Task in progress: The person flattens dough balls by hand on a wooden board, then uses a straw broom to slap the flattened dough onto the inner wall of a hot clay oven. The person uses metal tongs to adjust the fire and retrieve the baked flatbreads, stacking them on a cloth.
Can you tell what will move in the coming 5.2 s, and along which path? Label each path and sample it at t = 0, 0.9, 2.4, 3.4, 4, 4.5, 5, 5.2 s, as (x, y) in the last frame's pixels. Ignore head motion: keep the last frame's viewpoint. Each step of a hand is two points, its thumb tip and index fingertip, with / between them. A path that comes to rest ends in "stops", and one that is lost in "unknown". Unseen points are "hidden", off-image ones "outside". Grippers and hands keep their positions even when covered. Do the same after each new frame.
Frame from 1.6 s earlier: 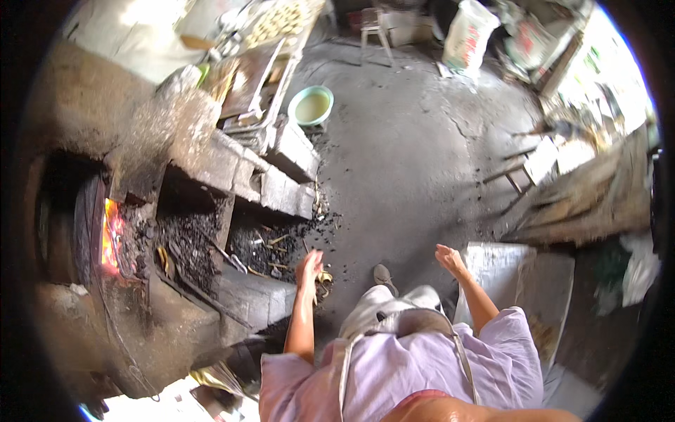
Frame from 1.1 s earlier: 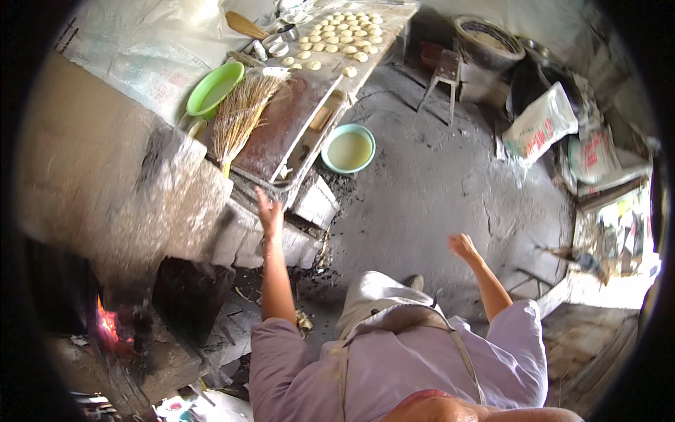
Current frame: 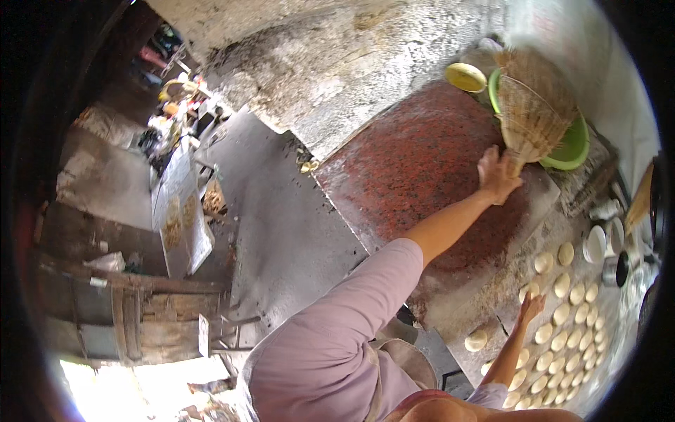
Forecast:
straw broom: (533, 108) (525, 102) (551, 99) stops
piece of dough: (529, 292) (472, 200) (470, 192) (473, 177) (491, 171) (466, 173) (466, 185) (490, 197)
left hand: (524, 183)/(505, 152) (454, 163)/(461, 141) (434, 189)/(459, 171) (418, 145)/(441, 131) (430, 134)/(443, 122) (431, 127)/(443, 117) (431, 138)/(443, 127) (436, 150)/(448, 136)
right hand: (528, 291)/(539, 296) (517, 198)/(541, 189) (483, 190)/(491, 174) (443, 162)/(475, 156) (455, 165)/(492, 175) (447, 158)/(485, 167) (439, 170)/(480, 176) (460, 188)/(491, 190)

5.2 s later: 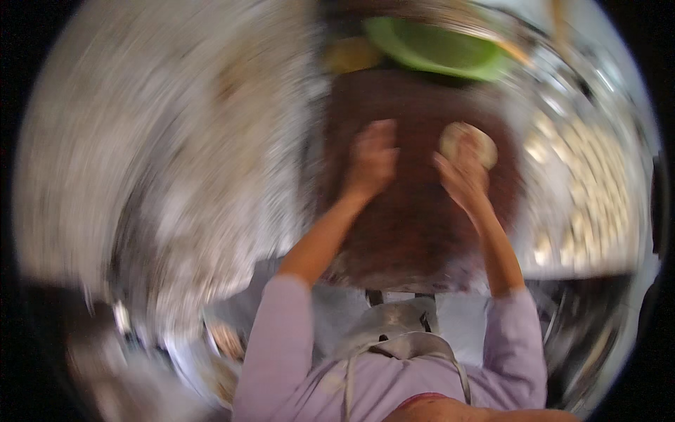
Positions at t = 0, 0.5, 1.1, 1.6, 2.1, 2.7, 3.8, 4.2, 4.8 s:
piece of dough: (467, 147) (483, 136) (486, 140) (476, 163) (472, 169) (458, 166) (460, 181) (458, 189) (455, 183)
right hand: (440, 165)/(465, 141) (474, 144)/(474, 122) (467, 143)/(468, 124) (460, 176)/(478, 146) (444, 179)/(466, 151) (420, 244)/(421, 210) (413, 268)/(421, 230) (452, 161)/(471, 132) (461, 201)/(474, 164)

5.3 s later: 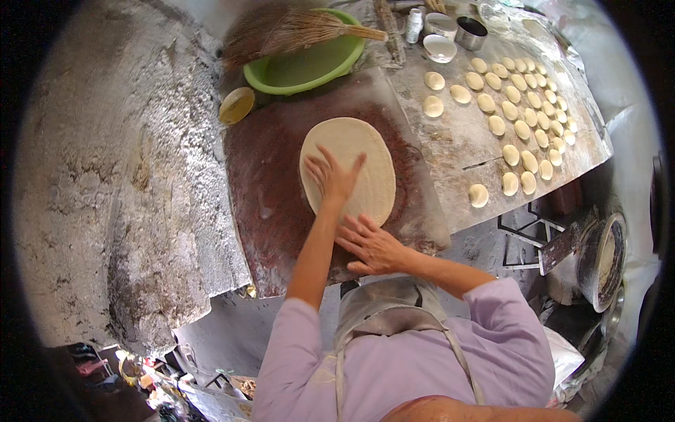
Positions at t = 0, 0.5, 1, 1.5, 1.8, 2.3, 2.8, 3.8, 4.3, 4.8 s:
straw broom: (293, 32) (293, 32) (293, 32) (293, 32) (288, 37) (371, 146) (368, 299) (182, 381) (226, 353) (245, 351)
piece of dough: (348, 174) (350, 173) (366, 164) (313, 197) (273, 241) (256, 171) (318, 227) (135, 314) (166, 348) (183, 345)
left hand: (368, 159)/(318, 146) (386, 236)/(403, 195) (342, 177)/(329, 153) (305, 168)/(312, 170) (212, 245)/(227, 204) (246, 127)/(242, 119) (410, 185)/(366, 143) (202, 396)/(212, 383) (247, 366)/(255, 351) (248, 359)/(256, 344)
right hand: (350, 264)/(339, 236) (414, 210)/(415, 200) (400, 136)/(405, 134) (352, 167)/(329, 147) (355, 49)/(356, 46) (454, 253)/(463, 247) (400, 375)/(407, 374) (270, 398)/(276, 393) (208, 391)/(192, 381) (216, 381)/(219, 378)

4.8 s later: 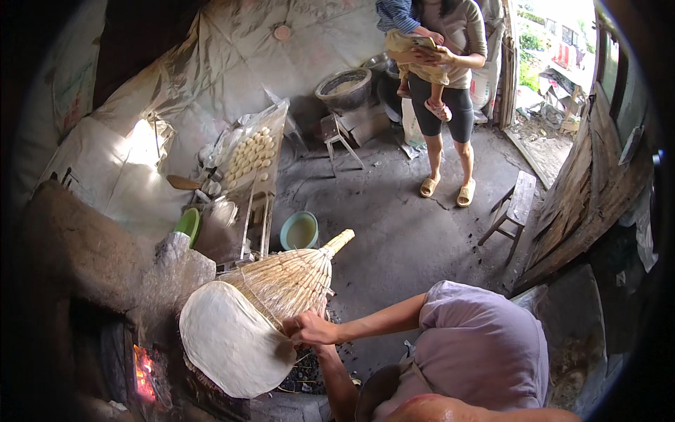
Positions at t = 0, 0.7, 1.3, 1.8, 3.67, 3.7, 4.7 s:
straw broom: (269, 290) (284, 302) (335, 329) (376, 324) (90, 356) (84, 354) (94, 352)
piece of dough: (235, 339) (238, 349) (263, 356) (315, 332) hidden hidden hidden
left hand: (308, 321)/(300, 311) (323, 337)/(308, 326) (353, 357)/(341, 350) (391, 344)/(385, 336) outside outside outside/(284, 412)
right hand: (290, 340)/(290, 338) (287, 320)/(279, 315) (282, 296)/(279, 302) (229, 385)/(213, 375) (104, 349)/(106, 346) (99, 349)/(101, 346) (102, 343)/(109, 343)

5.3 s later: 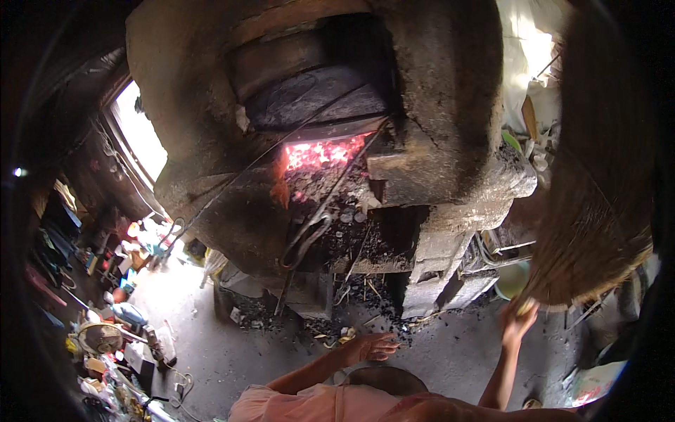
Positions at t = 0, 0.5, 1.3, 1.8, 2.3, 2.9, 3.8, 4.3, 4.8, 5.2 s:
long metal rod with loop handle: (253, 164) (253, 164) (289, 196) (284, 171) (290, 147) (287, 147) (282, 158) (281, 155) (288, 144) (284, 144)
long metal tongs: (332, 192) (332, 192) (345, 226) (332, 167) (310, 139) (291, 119) (289, 118) (284, 109) (337, 87) (349, 92)
baked flatbread: hidden hidden hidden hidden (238, 51) (238, 51) (252, 53) (261, 51) (271, 53) (271, 53)
left hand: (378, 333)/(392, 336) (188, 266)/(214, 248) (231, 293)/(241, 272) (247, 238)/(252, 231) (261, 195)/(266, 188) (257, 197)/(262, 190) (255, 196)/(260, 190) (256, 198)/(262, 188) (256, 192)/(265, 183) (255, 195)/(262, 189)
right hand: (508, 307)/(514, 298) (440, 231)/(437, 214) (338, 330)/(367, 296) (348, 242)/(357, 209) (328, 188)/(333, 163) (323, 183)/(322, 155) (327, 181)/(319, 153) (317, 171)/(317, 142) (365, 122)/(357, 115) (379, 128)/(367, 119)

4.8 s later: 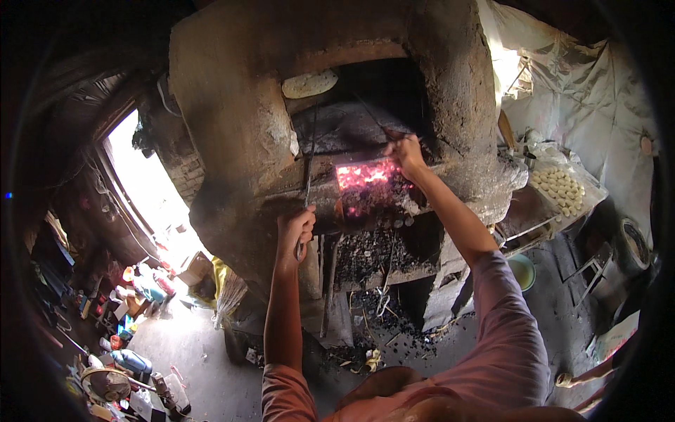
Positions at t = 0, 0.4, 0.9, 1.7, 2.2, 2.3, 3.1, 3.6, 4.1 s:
long metal rod with loop handle: (310, 174) (309, 174) (307, 174) (306, 174) (306, 177) (305, 175) (309, 173) (285, 222) (244, 298)
long metal tongs: (373, 117) (387, 121) (377, 113) (373, 100) (368, 103) (363, 101) (369, 109) (404, 187) (358, 341)
baked flatbread: (310, 83) (310, 83) (310, 83) (310, 83) (310, 83) (313, 87) (320, 93) (259, 126) (204, 209)
left hand: (309, 211)/(310, 205) (309, 213)/(313, 209) (308, 216)/(311, 210) (306, 222)/(305, 214) (307, 222)/(306, 215) (307, 223)/(305, 215) (306, 225)/(308, 216) (270, 292)/(277, 276) (206, 373)/(212, 357)
right hand: (394, 146)/(387, 141) (410, 150)/(398, 143) (394, 132)/(381, 128) (398, 125)/(391, 123) (392, 128)/(385, 119) (393, 131)/(383, 118) (397, 134)/(387, 133) (437, 246)/(434, 211) outside

